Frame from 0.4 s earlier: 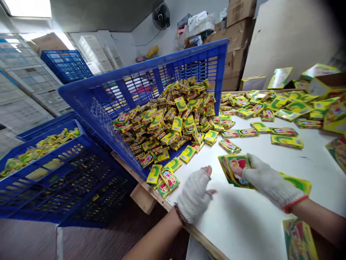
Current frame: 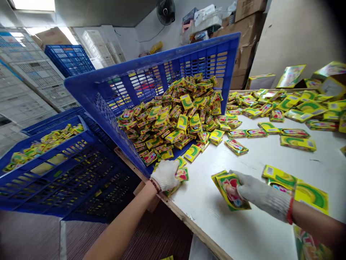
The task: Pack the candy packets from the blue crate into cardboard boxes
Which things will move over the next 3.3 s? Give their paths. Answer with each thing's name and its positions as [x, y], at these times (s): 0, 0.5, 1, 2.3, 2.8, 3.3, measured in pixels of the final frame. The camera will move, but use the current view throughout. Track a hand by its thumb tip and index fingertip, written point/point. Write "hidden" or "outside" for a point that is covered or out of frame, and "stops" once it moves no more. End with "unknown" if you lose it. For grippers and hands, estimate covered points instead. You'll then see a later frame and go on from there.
stack of yellow-green candy packets: [231, 191] [222, 195] [217, 209] [206, 190] [209, 188] outside
left hand: [181, 181]/[180, 169] [177, 188]/[177, 187] [196, 193]/[192, 176] [191, 173]/[194, 167] [192, 170]/[197, 165] outside
right hand: [224, 189]/[223, 185] [228, 200]/[222, 194] [234, 215]/[215, 188] [219, 210]/[207, 171] [209, 202]/[206, 177] unknown

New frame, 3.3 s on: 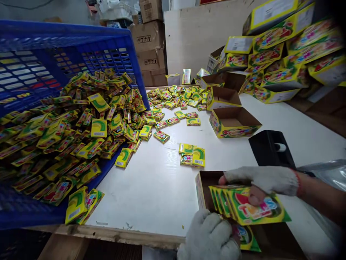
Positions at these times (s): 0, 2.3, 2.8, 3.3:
stack of yellow-green candy packets: [249, 204] [217, 196] stops
stack of yellow-green candy packets: [192, 155] [198, 150] [200, 141] [184, 141]
left hand: [235, 242]/[237, 245] [194, 158]/[190, 153] [188, 139]/[191, 143] [171, 142]/[163, 132]
right hand: [253, 201]/[222, 187] [196, 148]/[197, 149] [198, 139]/[193, 139] [180, 143]/[179, 142]

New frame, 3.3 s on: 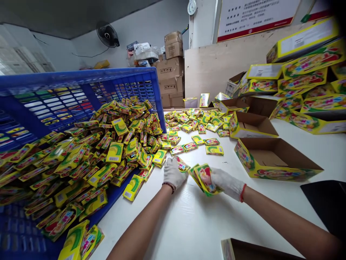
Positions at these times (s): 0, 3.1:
stack of yellow-green candy packets: [205, 179] outside
left hand: [188, 174]/[179, 160] outside
right hand: [200, 182]/[198, 178] outside/[301, 258]

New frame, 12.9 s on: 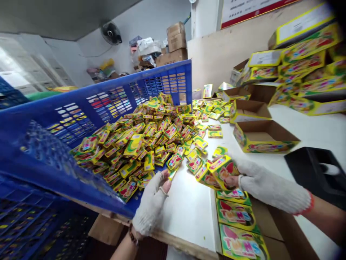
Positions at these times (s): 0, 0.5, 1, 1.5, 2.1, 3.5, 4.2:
stack of yellow-green candy packets: [229, 192] [302, 187] [327, 216] [295, 259] hidden [287, 255] [287, 255]
yellow-green candy packet: [215, 166] [215, 166] [215, 166] [215, 166] [215, 166] [217, 166] [259, 186]
left hand: [172, 180]/[170, 170] [258, 224]/[244, 193] outside/[268, 242] outside/[263, 231] [201, 167]/[197, 160] [211, 164]/[215, 160] [249, 187]/[255, 168]

